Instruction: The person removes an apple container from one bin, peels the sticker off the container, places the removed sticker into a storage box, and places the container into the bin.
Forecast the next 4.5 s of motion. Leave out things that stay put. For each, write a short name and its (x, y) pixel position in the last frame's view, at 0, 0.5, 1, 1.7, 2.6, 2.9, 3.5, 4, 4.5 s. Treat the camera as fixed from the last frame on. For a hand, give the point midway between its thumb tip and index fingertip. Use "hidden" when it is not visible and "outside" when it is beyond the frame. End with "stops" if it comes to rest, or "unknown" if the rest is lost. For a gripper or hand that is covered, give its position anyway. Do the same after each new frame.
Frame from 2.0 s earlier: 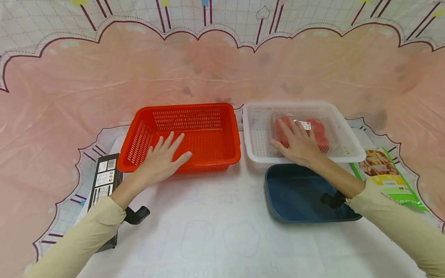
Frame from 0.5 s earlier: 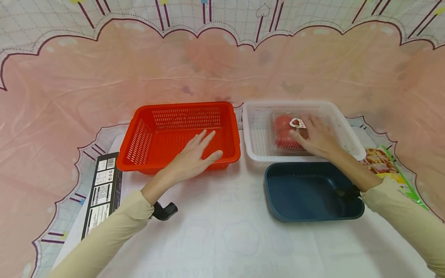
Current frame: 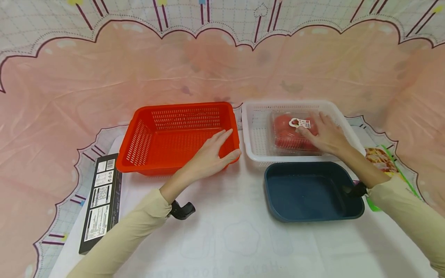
left hand: (232, 140) (244, 142) (257, 143) (258, 139) (253, 140) stops
right hand: (298, 120) (306, 116) (309, 117) (312, 116) (316, 122) (315, 124) (314, 124) (313, 124) (315, 119)

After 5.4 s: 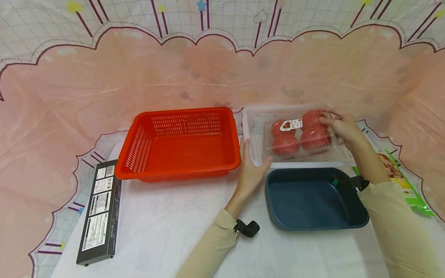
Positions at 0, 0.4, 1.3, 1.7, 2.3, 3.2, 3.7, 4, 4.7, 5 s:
white sticker with fruit picture: (291, 125) (292, 125) (288, 126) (290, 123) (296, 118) stops
right hand: (314, 112) (314, 111) (312, 113) (314, 113) (321, 114) stops

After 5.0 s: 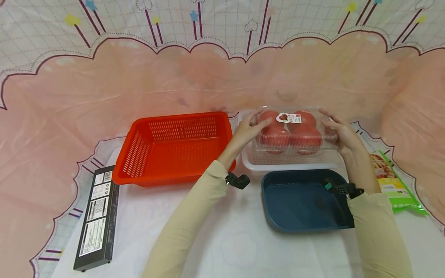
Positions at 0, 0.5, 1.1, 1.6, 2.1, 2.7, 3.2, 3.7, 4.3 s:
clear plastic container of red apples: (291, 129) (285, 128) (273, 128) (263, 130) (249, 135) (237, 147) (223, 169) (211, 198) (204, 211)
white sticker with fruit picture: (289, 118) (284, 116) (272, 115) (262, 117) (248, 122) (235, 134) (221, 154) (207, 182) (201, 197)
left hand: (262, 114) (258, 113) (245, 112) (234, 113) (220, 118) (205, 133) (191, 155) (178, 183) (174, 198)
right hand: (315, 114) (310, 112) (299, 114) (290, 116) (278, 123) (266, 133) (252, 152) (239, 178) (230, 192)

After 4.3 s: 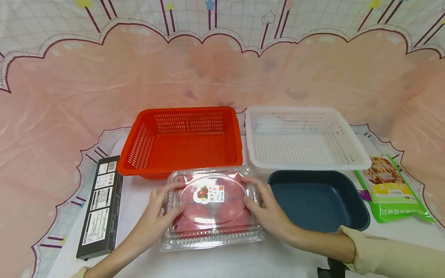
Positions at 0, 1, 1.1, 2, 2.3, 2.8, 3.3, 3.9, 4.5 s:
white sticker with fruit picture: (209, 193) (206, 198) (206, 198) (204, 197) stops
left hand: (181, 193) (179, 197) (179, 197) (178, 191) (177, 189) (177, 186) (177, 186) stops
right hand: (237, 189) (233, 195) (233, 195) (233, 188) (222, 177) (199, 189) (193, 192) stops

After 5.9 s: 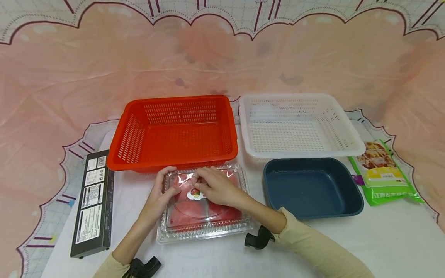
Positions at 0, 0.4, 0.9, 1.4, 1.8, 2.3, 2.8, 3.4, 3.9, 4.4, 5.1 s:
white sticker with fruit picture: (198, 194) (198, 195) (198, 195) (198, 195) (199, 195) (198, 194) (200, 193) (199, 191) (203, 191) (225, 204) (269, 189)
right hand: (190, 186) (189, 189) (189, 190) (188, 190) (188, 188) (187, 187) (187, 186) (187, 183) (191, 185) (209, 197) (253, 184)

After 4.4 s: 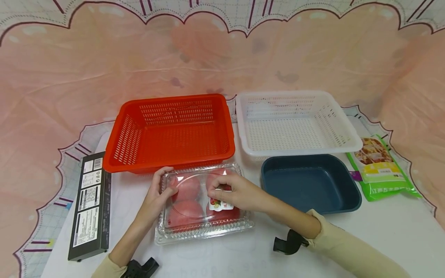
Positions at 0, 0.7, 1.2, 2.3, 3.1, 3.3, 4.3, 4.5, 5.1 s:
white sticker with fruit picture: (221, 204) (266, 187) (291, 181) (284, 186) stops
right hand: (206, 197) (250, 183) (276, 177) (271, 184) (271, 184) (271, 182) (276, 182) (275, 181) (268, 171)

